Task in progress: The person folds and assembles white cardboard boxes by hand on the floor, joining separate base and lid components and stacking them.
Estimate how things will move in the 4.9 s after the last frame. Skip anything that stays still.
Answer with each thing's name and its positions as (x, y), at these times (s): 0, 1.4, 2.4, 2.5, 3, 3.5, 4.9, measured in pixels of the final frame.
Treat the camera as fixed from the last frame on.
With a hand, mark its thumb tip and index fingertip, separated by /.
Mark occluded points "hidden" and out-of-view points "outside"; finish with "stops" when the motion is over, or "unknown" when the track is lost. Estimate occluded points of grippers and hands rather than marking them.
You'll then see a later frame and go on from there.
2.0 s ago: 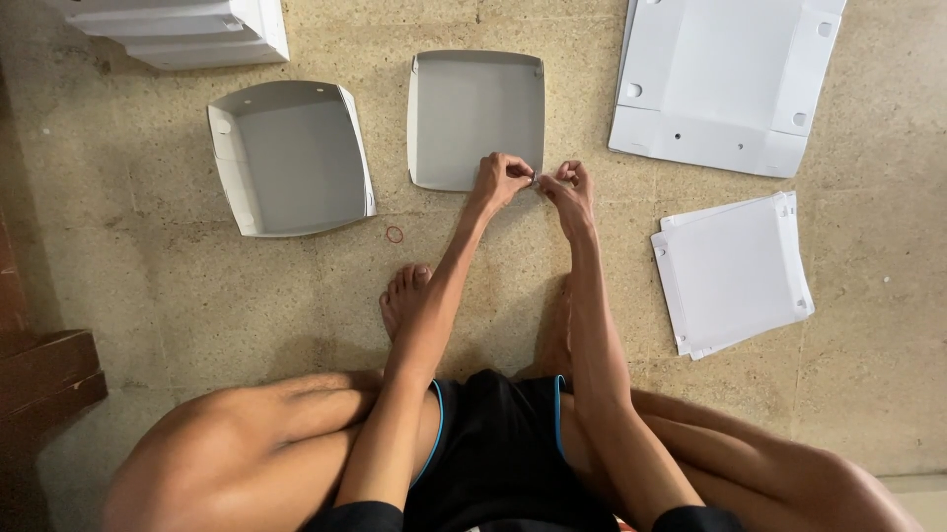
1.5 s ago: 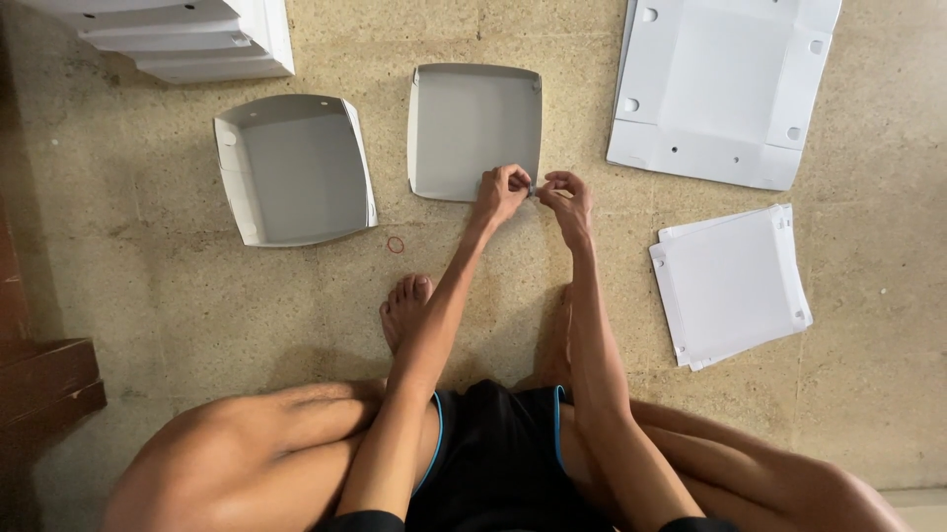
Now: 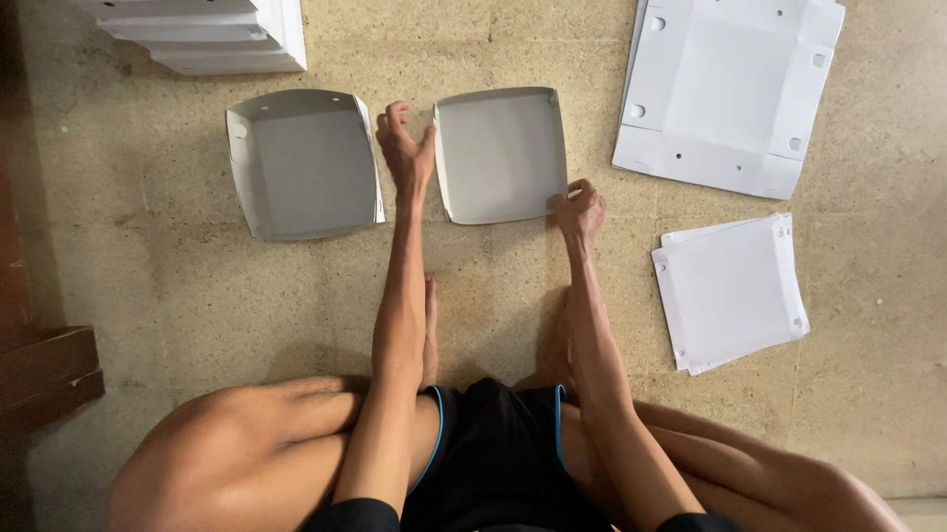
white cardboard box lid: (500, 155) (630, 58) (533, 137) (530, 135) (481, 103) (477, 141) (488, 118)
folded cardboard box base: (305, 166) (436, 144) (469, 193) (458, 200) (469, 198) (466, 212) (464, 222)
left hand: (431, 128)/(408, 107) (492, 199)/(505, 184) (429, 105)/(444, 111) (427, 119)/(437, 107) (401, 131)/(404, 115) (409, 163)/(405, 154) (404, 167)/(392, 146)
right hand: (557, 201)/(565, 193) (661, 155)/(678, 129) (634, 123)/(643, 116) (635, 117)/(666, 95) (561, 180)/(568, 144) (546, 187)/(549, 175) (533, 205)/(533, 199)

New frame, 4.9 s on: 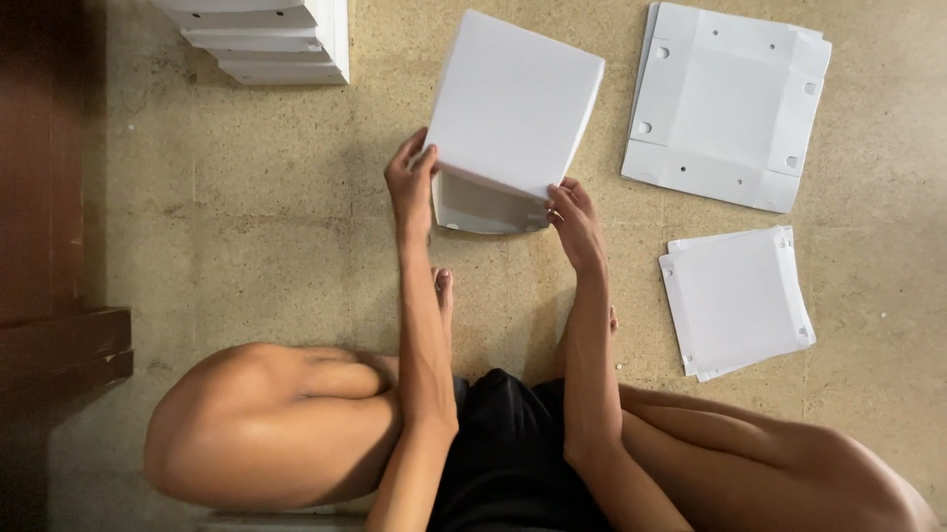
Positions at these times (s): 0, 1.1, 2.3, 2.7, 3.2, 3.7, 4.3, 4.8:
white cardboard box lid: (513, 106) (489, 143) (489, 165) (489, 164) (486, 161) (483, 160) (479, 152) (485, 143)
folded cardboard box base: (488, 201) (486, 214) (490, 230) hidden hidden hidden hidden hidden
left hand: (439, 144)/(428, 129) (448, 167)/(416, 166) (442, 207)/(428, 201) (439, 209)/(428, 203) (437, 211)/(428, 204) (439, 214)/(425, 206) (444, 145)/(402, 130) (461, 103)/(438, 89)
right hand: (551, 187)/(551, 184) (556, 178)/(547, 189) (544, 207)/(550, 212) (545, 205)/(549, 210) (541, 204)/(545, 209) (541, 201)/(549, 201) (533, 136)/(558, 116) (527, 108)/(535, 91)

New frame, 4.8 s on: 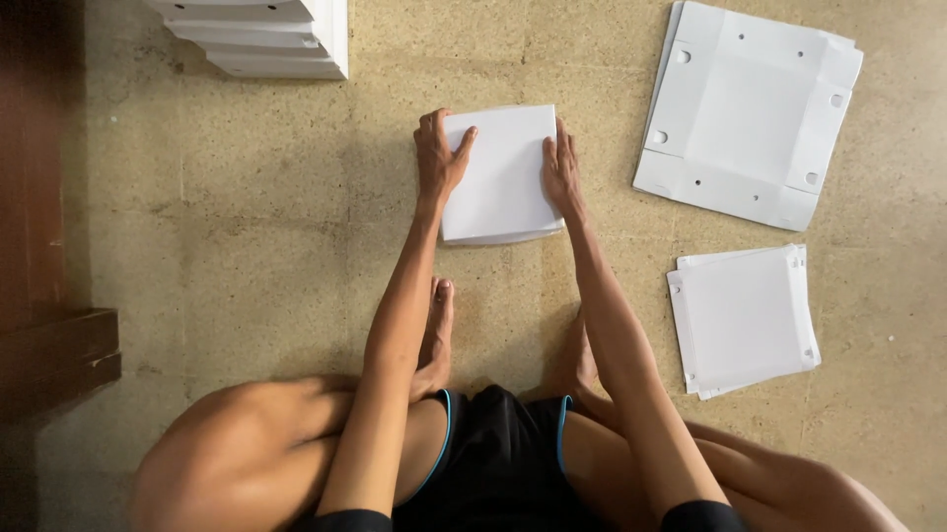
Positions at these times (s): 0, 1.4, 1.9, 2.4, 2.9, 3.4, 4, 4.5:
white cardboard box lid: (500, 173) (510, 157) (512, 151) (511, 148) (515, 148) (519, 162) (525, 224) (542, 224)
left hand: (475, 130)/(450, 112) (486, 175)/(433, 172) (487, 178)/(439, 174) (493, 175)/(441, 124) (477, 162)/(449, 131) (495, 149)/(451, 110) (511, 191)/(476, 127) (524, 195)/(498, 142)
right hand: (548, 138)/(558, 117) (561, 206)/(568, 211) (568, 196)/(567, 205) (569, 193)/(578, 181) (567, 182)/(574, 164) (560, 164)/(585, 127) (562, 190)/(558, 166) (571, 194)/(614, 159)

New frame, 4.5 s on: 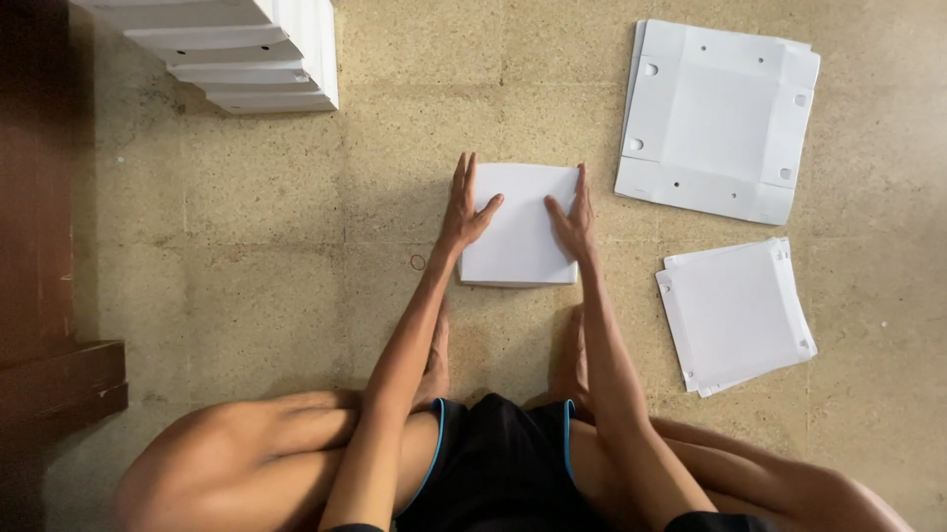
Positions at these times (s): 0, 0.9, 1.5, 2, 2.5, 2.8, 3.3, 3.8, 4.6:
white cardboard box lid: (521, 223) (509, 199) (506, 185) (488, 96) (418, 36) (392, 17) (392, 18) (438, 25) (438, 25)
left hand: (502, 198)/(475, 151) (477, 222)/(440, 174) (449, 174)/(444, 153) (398, 117)/(379, 99) (384, 78)/(359, 71) (366, 67)/(340, 80) (360, 70)/(349, 89) (467, 88)/(439, 94) (696, 214)/(728, 164)
right hand: (547, 195)/(584, 160) (550, 193)/(602, 166) (558, 189)/(565, 176) (538, 118)/(532, 110) (454, 66)/(477, 50) (429, 45)/(456, 19) (426, 44)/(454, 21) (492, 143)/(485, 112) (796, 210)/(814, 192)

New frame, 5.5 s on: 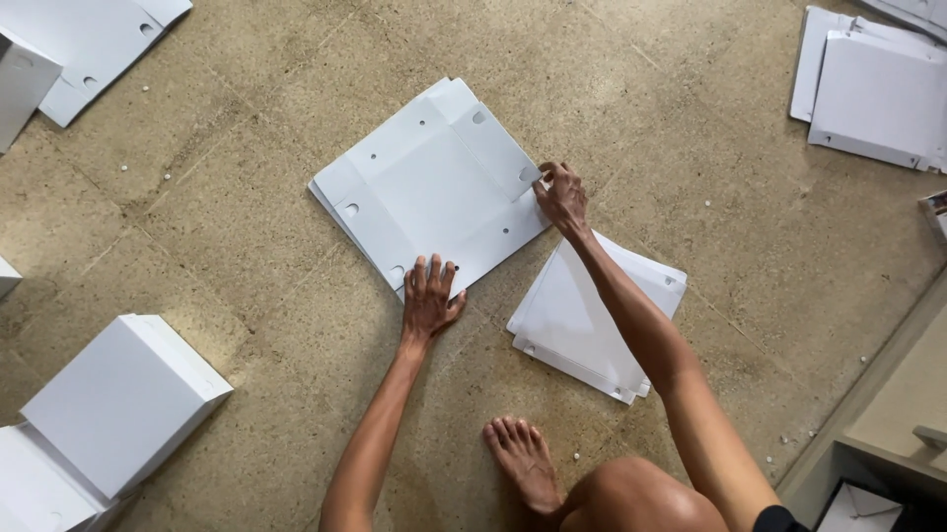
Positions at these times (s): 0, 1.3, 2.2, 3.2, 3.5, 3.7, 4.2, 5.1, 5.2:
flat cardboard box blank with holes: (431, 191) (426, 147) (345, 131) (370, 377) (388, 379) (386, 377) (396, 371) (400, 382) (398, 386)
left hand: (462, 292)/(449, 265) (396, 210)/(395, 205) (111, 193)/(101, 216) (264, 486)/(226, 497) (276, 486)/(250, 471) (281, 486)/(255, 475) (286, 483)/(273, 474) stops
right hand: (536, 182)/(540, 168) (483, 236)/(485, 206) (467, 229)/(505, 169) (435, 395)/(434, 364) (422, 374)/(411, 346) (331, 342)/(319, 317) (250, 447)/(241, 432) (243, 463)/(242, 461) (247, 483)/(249, 480)

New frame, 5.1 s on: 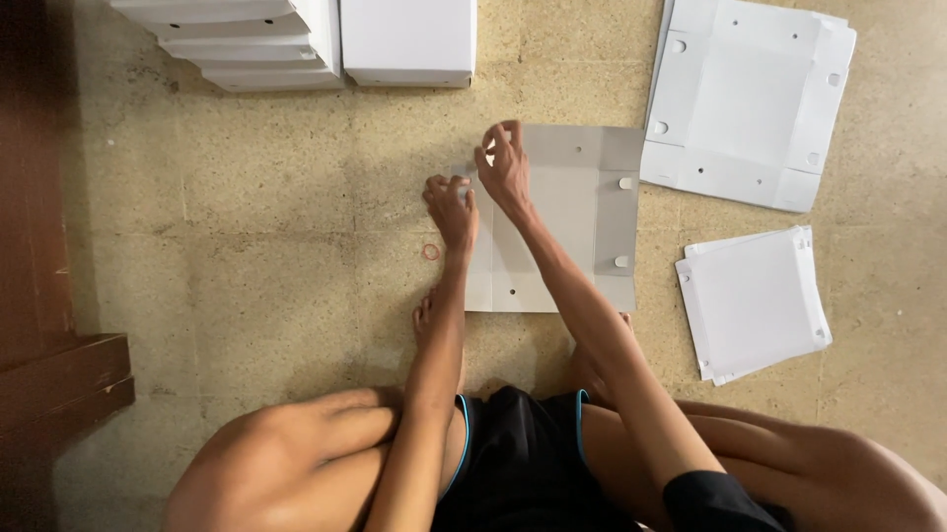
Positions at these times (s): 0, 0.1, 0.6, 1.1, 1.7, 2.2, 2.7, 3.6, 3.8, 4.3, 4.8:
left hand: (469, 193)/(465, 184) (468, 196)/(464, 186) (470, 198)/(466, 191) (479, 184)/(463, 177) (491, 185)/(484, 178) stops
right hand: (479, 149)/(486, 146) (480, 164)/(487, 163) (498, 204)/(503, 189) (506, 189)/(516, 173) (505, 188)/(503, 174) (503, 189)/(504, 169) (501, 192)/(502, 169) (498, 193)/(497, 175) stops

